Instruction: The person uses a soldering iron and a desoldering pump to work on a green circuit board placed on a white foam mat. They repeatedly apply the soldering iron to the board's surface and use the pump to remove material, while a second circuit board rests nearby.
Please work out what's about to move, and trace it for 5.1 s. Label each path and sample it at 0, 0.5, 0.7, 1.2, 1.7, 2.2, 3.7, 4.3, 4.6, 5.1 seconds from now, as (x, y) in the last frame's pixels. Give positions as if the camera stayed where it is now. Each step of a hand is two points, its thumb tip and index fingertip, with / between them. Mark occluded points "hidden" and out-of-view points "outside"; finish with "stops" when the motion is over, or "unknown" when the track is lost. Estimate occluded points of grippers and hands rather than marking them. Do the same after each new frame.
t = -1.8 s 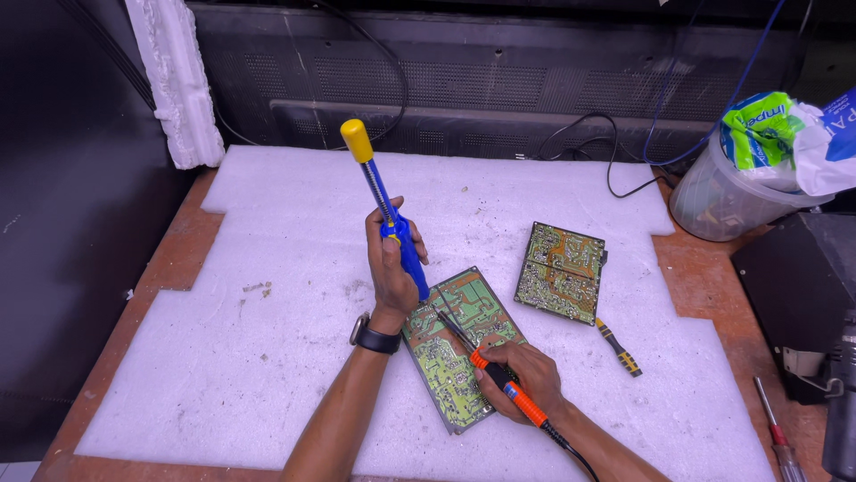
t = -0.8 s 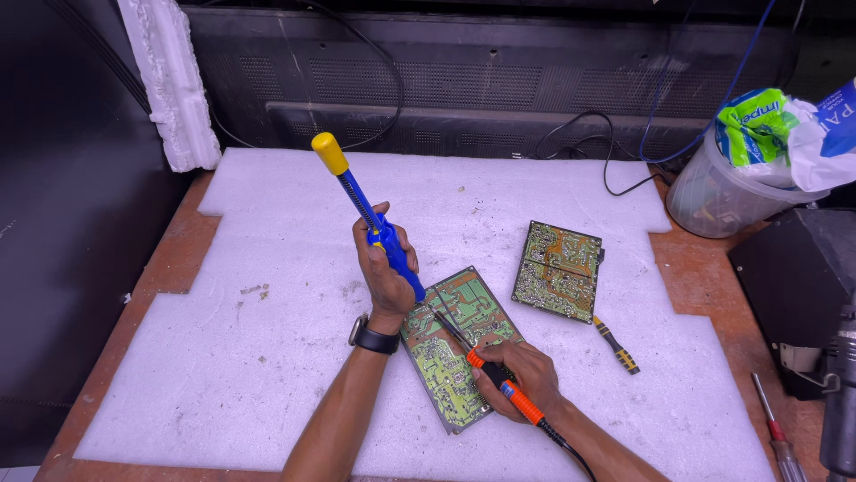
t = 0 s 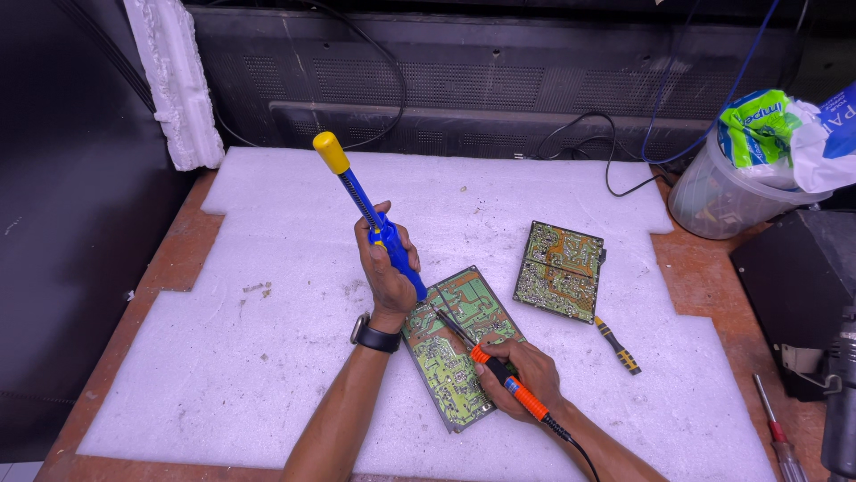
blue and yellow desoldering pump: (377, 226) (377, 226) (372, 226) (387, 231) (391, 250) (394, 250) (391, 272) (373, 255) (372, 258) (459, 407)
orange soldering iron: (495, 367) (495, 368) (495, 366) (495, 367) (517, 360) (508, 363) (527, 373) (521, 356) (563, 326) (579, 370)
left hand: (375, 249)/(388, 209) (375, 249)/(387, 209) (371, 249)/(385, 210) (383, 254)/(397, 214) (389, 272)/(407, 234) (414, 261)/(396, 246) (440, 298)/(433, 287) (388, 274)/(377, 242) (371, 266)/(364, 260) (458, 426)/(438, 397)
right hand: (479, 367)/(486, 353) (480, 367)/(488, 353) (481, 366)/(488, 352) (480, 367)/(487, 354) (501, 356)/(505, 343) (492, 362)/(498, 346) (516, 374)/(526, 359) (508, 358)/(515, 336) (553, 333)/(557, 317) (606, 386)/(565, 348)

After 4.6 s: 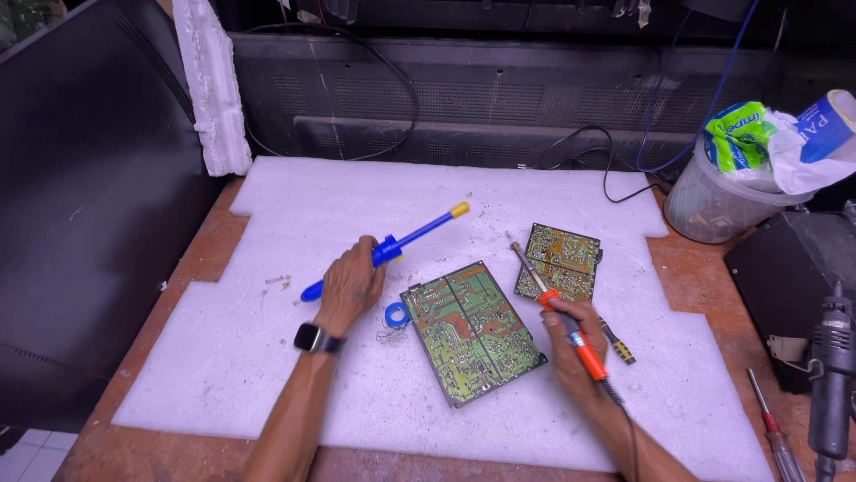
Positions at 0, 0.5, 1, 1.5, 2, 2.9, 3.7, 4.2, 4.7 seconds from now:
blue and yellow desoldering pump: (384, 253) (461, 381) (481, 401) (512, 385) (413, 268) (440, 307) (446, 339) (450, 341) (463, 363)
orange soldering iron: (558, 311) (569, 343) (595, 349) (586, 322) (563, 316) (611, 282) (548, 308) (550, 305) (550, 314)
left hand: (383, 260)/(376, 254) (460, 401)/(442, 373) (503, 430)/(469, 390) (536, 418)/(521, 370) (433, 288)/(432, 251) (434, 321)/(433, 295) (441, 330)/(433, 329) (434, 334)/(433, 333) (462, 351)/(482, 328)
right hand: (548, 317)/(552, 303) (592, 354)/(557, 326) (631, 356)/(593, 333) (609, 336)/(583, 303) (561, 323)/(553, 301) (609, 289)/(610, 262) (553, 312)/(543, 292) (566, 311)/(548, 289) (562, 325)/(547, 298)

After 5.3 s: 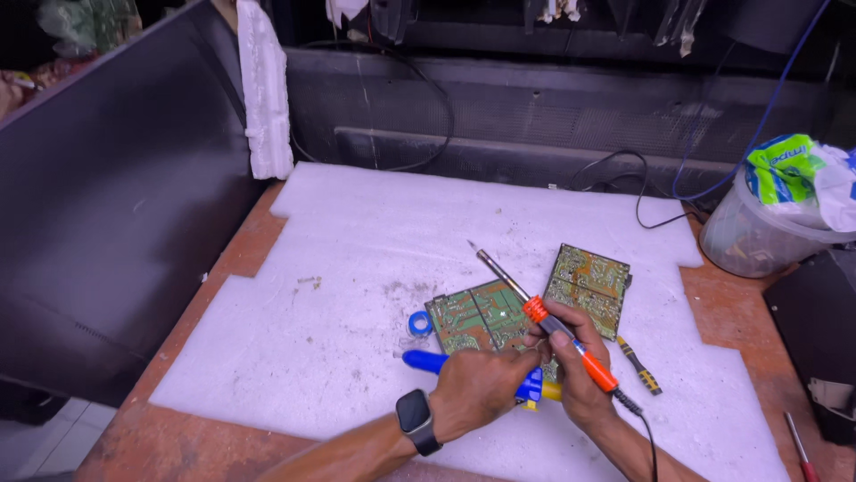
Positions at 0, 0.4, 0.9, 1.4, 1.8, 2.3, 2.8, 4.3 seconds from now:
blue and yellow desoldering pump: (502, 380) (436, 296) (439, 290) (432, 290) (435, 297) (432, 296) (433, 294) (478, 381)
orange soldering iron: (550, 324) (535, 209) (550, 233) (578, 323) (584, 300) (526, 292) (515, 289) (583, 310)
left hand: (517, 368)/(538, 352) (464, 305)/(452, 290) (461, 302)/(446, 276) (444, 311)/(437, 289) (442, 319)/(437, 291) (452, 319)/(437, 299) (452, 315)/(436, 297) (467, 373)/(475, 367)
right hand: (556, 335)/(547, 304) (525, 224)/(536, 111) (546, 242)/(546, 191) (573, 326)/(568, 305) (573, 310)/(573, 288) (511, 313)/(512, 281) (511, 319)/(505, 279) (616, 344)/(582, 306)

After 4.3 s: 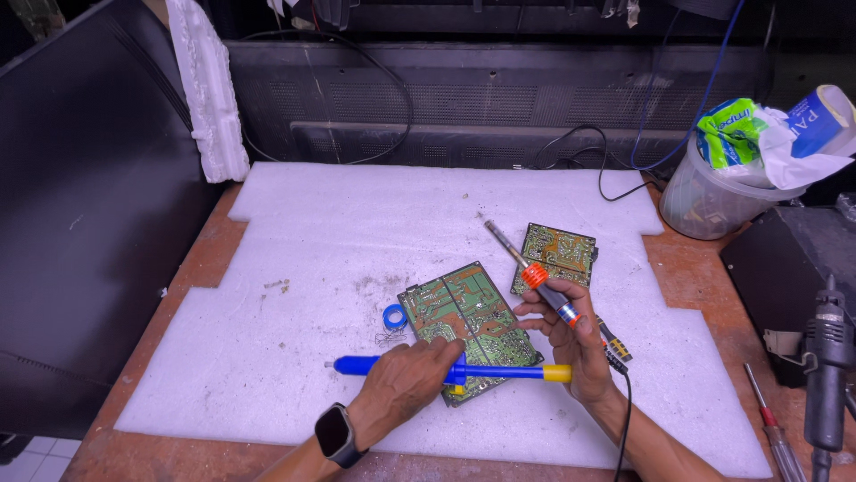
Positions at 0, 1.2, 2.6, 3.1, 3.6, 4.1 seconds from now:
blue and yellow desoldering pump: (453, 370) (357, 227) (383, 232) stops
orange soldering iron: (548, 291) (503, 352) (489, 357) stops
left hand: (442, 362)/(450, 356) (361, 231)/(365, 215) (395, 245)/(396, 218) stops
right hand: (581, 321)/(548, 286) (497, 359)/(495, 340) (484, 367)/(480, 342) stops

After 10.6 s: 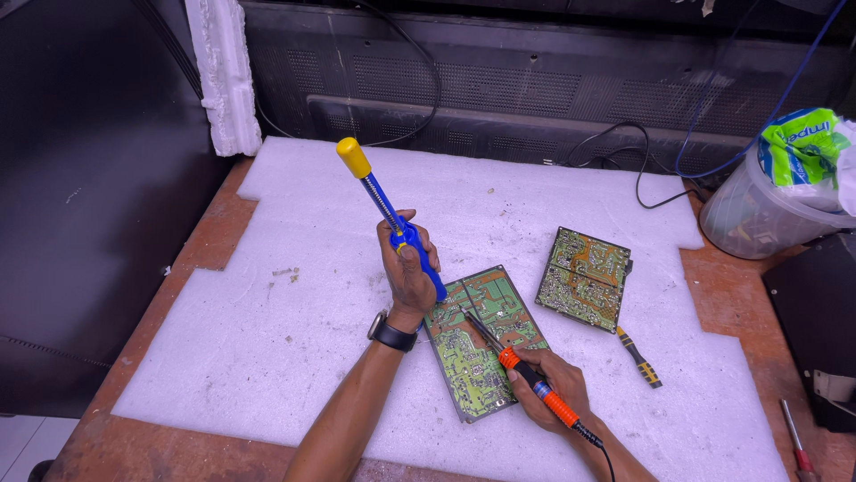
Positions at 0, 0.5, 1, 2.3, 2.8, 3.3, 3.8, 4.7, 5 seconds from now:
blue and yellow desoldering pump: (399, 229) (399, 231) (407, 236) (420, 270) (420, 269) (423, 259) (437, 318) (481, 408) (480, 413)
orange soldering iron: (522, 370) (521, 369) (523, 368) (559, 363) (559, 376) (550, 372) (613, 337) (568, 366) (559, 360)
left hand: (406, 250)/(412, 219) (404, 249)/(412, 219) (411, 257)/(419, 224) (448, 300)/(431, 286) (449, 301)/(433, 286) (447, 286)/(432, 270) (458, 340)/(446, 318) (537, 476)/(533, 388) (545, 478)/(539, 386)
right hand: (514, 373)/(517, 353) (515, 371)/(516, 353) (514, 371)/(517, 353) (550, 368)/(557, 342) (551, 381)/(558, 356) (539, 376)/(547, 352) (602, 337)/(619, 314) (567, 373)/(556, 345) (561, 368)/(549, 338)

